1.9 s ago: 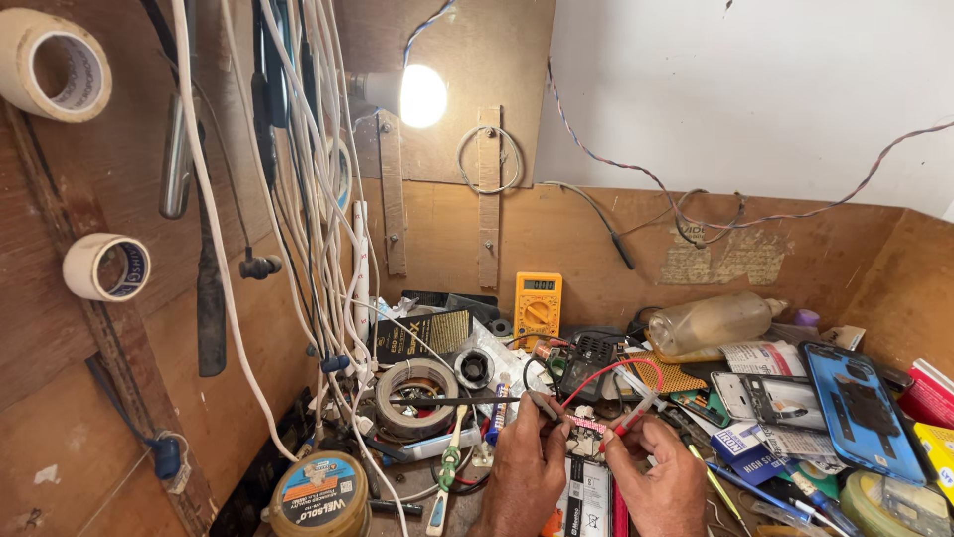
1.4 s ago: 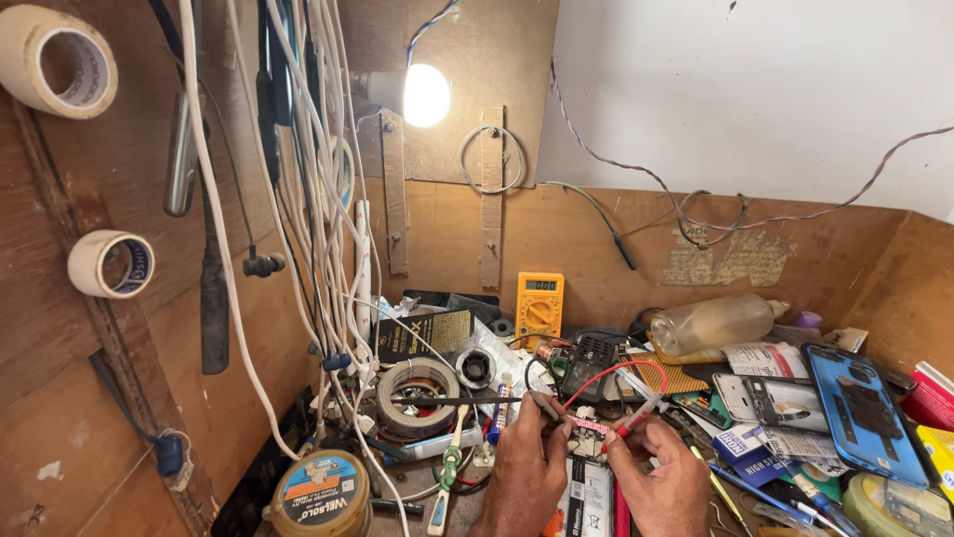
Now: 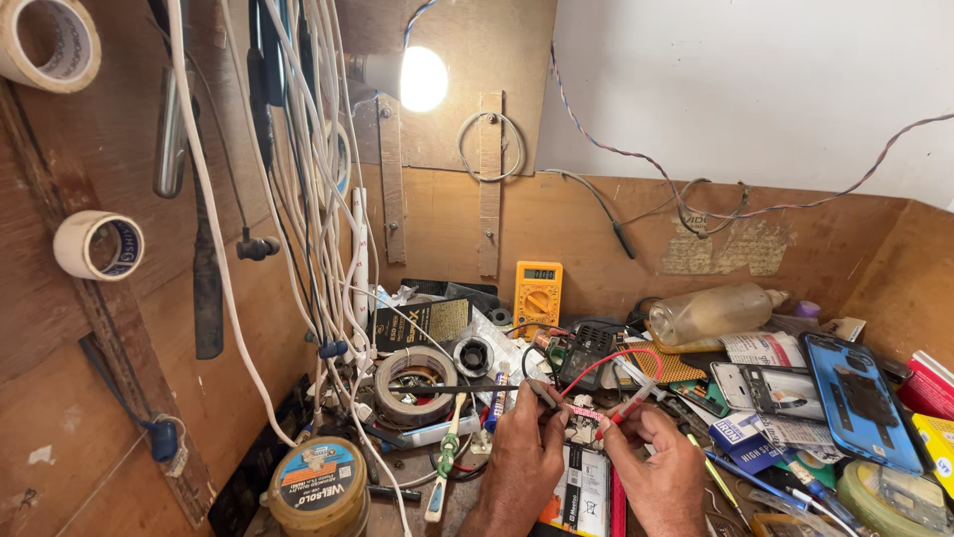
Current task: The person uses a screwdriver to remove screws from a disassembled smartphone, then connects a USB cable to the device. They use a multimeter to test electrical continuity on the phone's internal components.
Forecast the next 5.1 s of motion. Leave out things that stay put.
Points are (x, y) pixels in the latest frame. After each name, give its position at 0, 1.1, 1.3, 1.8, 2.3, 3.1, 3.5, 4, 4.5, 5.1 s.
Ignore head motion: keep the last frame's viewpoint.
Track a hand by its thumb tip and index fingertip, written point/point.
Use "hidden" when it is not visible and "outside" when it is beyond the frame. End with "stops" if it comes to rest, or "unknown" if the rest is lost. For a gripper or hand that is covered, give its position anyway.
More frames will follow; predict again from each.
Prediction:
red multimeter probe: (632, 401) (634, 404) (635, 403) (637, 404) (634, 403) (584, 396) (555, 413) (538, 403) stops
black multimeter probe: (544, 395) (547, 395) (546, 394) (544, 393) (544, 393) (564, 421) (590, 394) (619, 384) (630, 400) (634, 399)
left hand: (561, 412)/(554, 403) (564, 411)/(556, 402) (563, 412)/(557, 403) (562, 412)/(556, 401) (561, 413)/(555, 403) (591, 434)/(568, 425) (573, 421)/(576, 411) (544, 399)/(548, 398) (549, 412)/(545, 400) (548, 408)/(538, 400)
right hand: (606, 426)/(612, 420) (609, 424)/(614, 416) (610, 426)/(616, 418) (610, 426)/(615, 417) (611, 427)/(618, 419) (605, 441)/(595, 410) (582, 439)/(580, 428) (608, 410)/(602, 404) (599, 421)/(602, 410) (605, 422)/(609, 415)

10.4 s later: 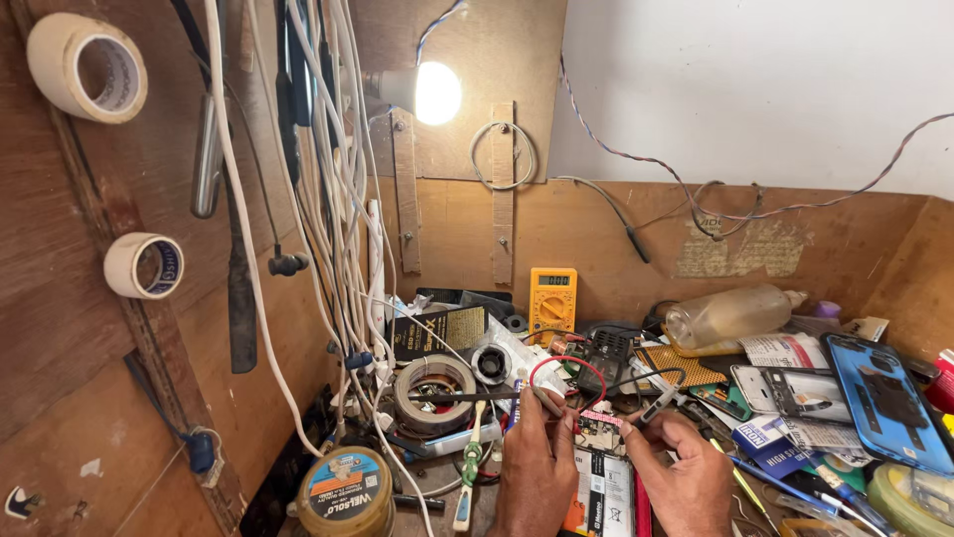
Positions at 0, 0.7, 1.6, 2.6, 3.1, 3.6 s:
red multimeter probe: (550, 404) (550, 402) (549, 403) (552, 397) (523, 379) (511, 365)
black multimeter probe: (659, 404) (654, 405) (656, 407) (569, 391) (542, 372) (538, 367)
left hand: (564, 416)/(558, 406) (566, 417)/(557, 405) (566, 414)/(557, 404) (581, 407)/(564, 410) (555, 398)/(497, 360) (561, 390)/(549, 405)
right hand: (628, 430)/(631, 422) (625, 432)/(629, 420) (628, 429)/(634, 422) (603, 440)/(597, 418) (605, 423)/(609, 414) (691, 432)/(680, 421)

